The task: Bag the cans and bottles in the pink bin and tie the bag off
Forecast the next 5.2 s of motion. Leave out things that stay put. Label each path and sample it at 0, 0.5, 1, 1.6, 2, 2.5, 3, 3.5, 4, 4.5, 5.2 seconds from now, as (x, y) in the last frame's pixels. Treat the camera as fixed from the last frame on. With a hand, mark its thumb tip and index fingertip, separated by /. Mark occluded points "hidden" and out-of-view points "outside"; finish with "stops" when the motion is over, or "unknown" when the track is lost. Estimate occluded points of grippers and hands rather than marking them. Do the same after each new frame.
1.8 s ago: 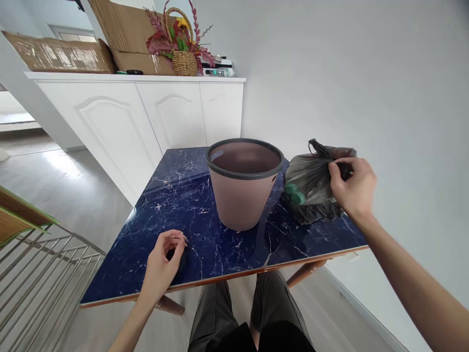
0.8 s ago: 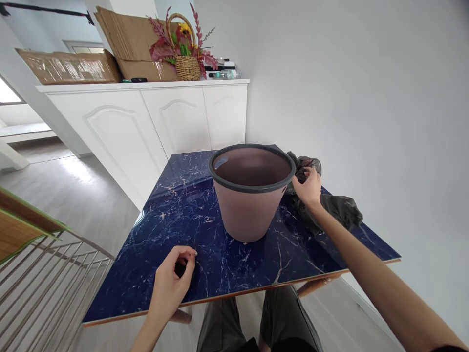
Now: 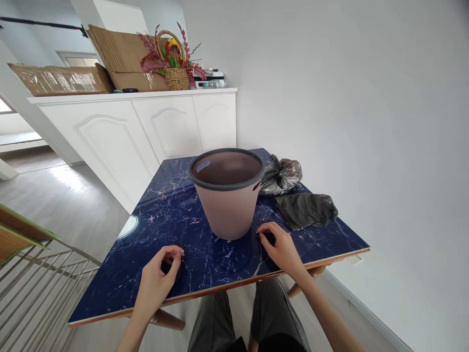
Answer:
right hand: (263, 234)/(258, 233) (265, 232)/(260, 231) (266, 230)/(260, 230) (265, 231)/(260, 231) (265, 231)/(260, 230) (265, 230)/(258, 229) (267, 227)/(261, 225) (268, 228)/(260, 227) (267, 230)/(260, 229) (267, 231)/(261, 230) (277, 230)/(272, 224)

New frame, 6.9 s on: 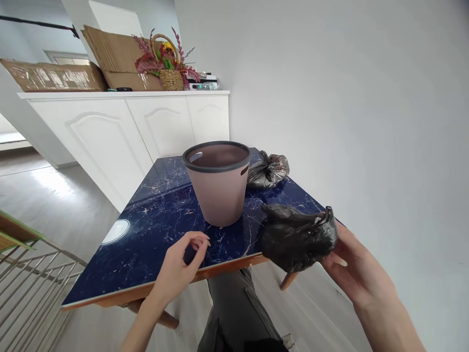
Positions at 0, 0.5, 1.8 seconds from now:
empty black bin liner: (298, 237) (290, 272) (248, 246)
left hand: (205, 243)/(206, 241) (273, 290)/(261, 294) (243, 218)/(232, 238)
right hand: (323, 221)/(322, 232) (321, 230)/(309, 233) (247, 312)/(245, 289)

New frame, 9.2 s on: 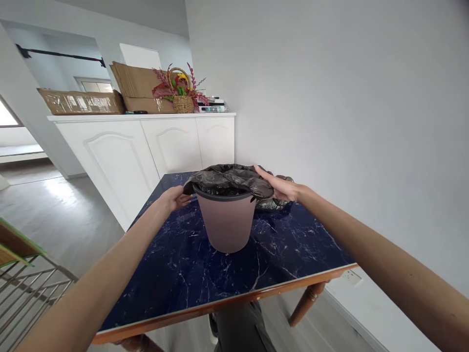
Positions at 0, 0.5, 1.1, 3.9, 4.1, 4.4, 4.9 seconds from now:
pink bin with grey rim: (226, 215) (226, 215) (226, 215) (310, 214) (314, 212) (320, 210) (320, 210)
empty black bin liner: (229, 181) (228, 181) (227, 200) (318, 202) (320, 200) (325, 197) (325, 197)
left hand: (194, 177)/(194, 178) (194, 194)/(191, 181) (199, 242)/(202, 228) (185, 243)/(185, 241) (185, 244)/(185, 242) (188, 244)/(188, 241) (200, 229)/(196, 218)
right hand: (256, 168)/(243, 180) (265, 206)/(261, 203) (264, 247)/(261, 241) (295, 196)/(302, 191) unknown

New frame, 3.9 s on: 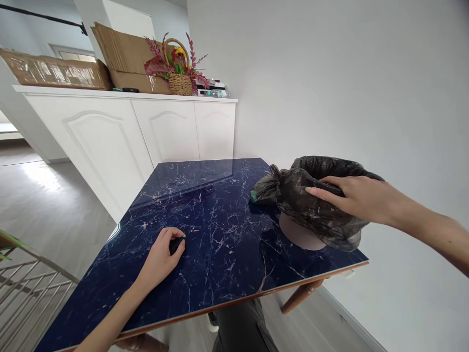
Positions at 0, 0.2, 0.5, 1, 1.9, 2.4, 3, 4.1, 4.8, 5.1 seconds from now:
pink bin with grey rim: (317, 210) (321, 208) (327, 205) stops
empty black bin liner: (328, 198) (332, 196) (338, 193) stops
left hand: (184, 240)/(183, 237) (185, 241)/(184, 238) (188, 241)/(187, 238) (200, 224)/(195, 211) (202, 216)/(197, 205) stops

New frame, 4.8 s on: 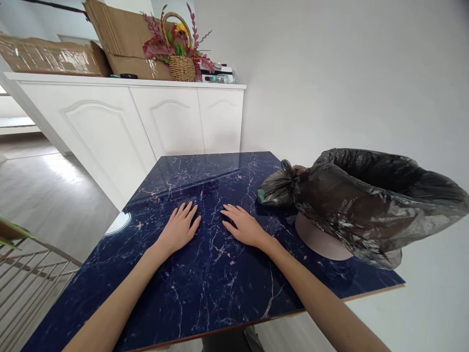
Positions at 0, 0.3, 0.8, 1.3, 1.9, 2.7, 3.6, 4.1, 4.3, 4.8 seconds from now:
tied black bag of cans and bottles: (279, 186) (279, 186) (279, 186) (279, 186) (279, 186) (279, 185) (275, 185) (259, 189) (256, 191) (256, 192)
right hand: (223, 222)/(218, 212) (223, 222)/(218, 212) (224, 223)/(219, 212) (224, 223)/(219, 212) (230, 215)/(224, 204) (256, 197)/(254, 188) (268, 194)/(273, 185) (247, 197)/(248, 188) (248, 199)/(247, 186) (250, 201)/(253, 191)

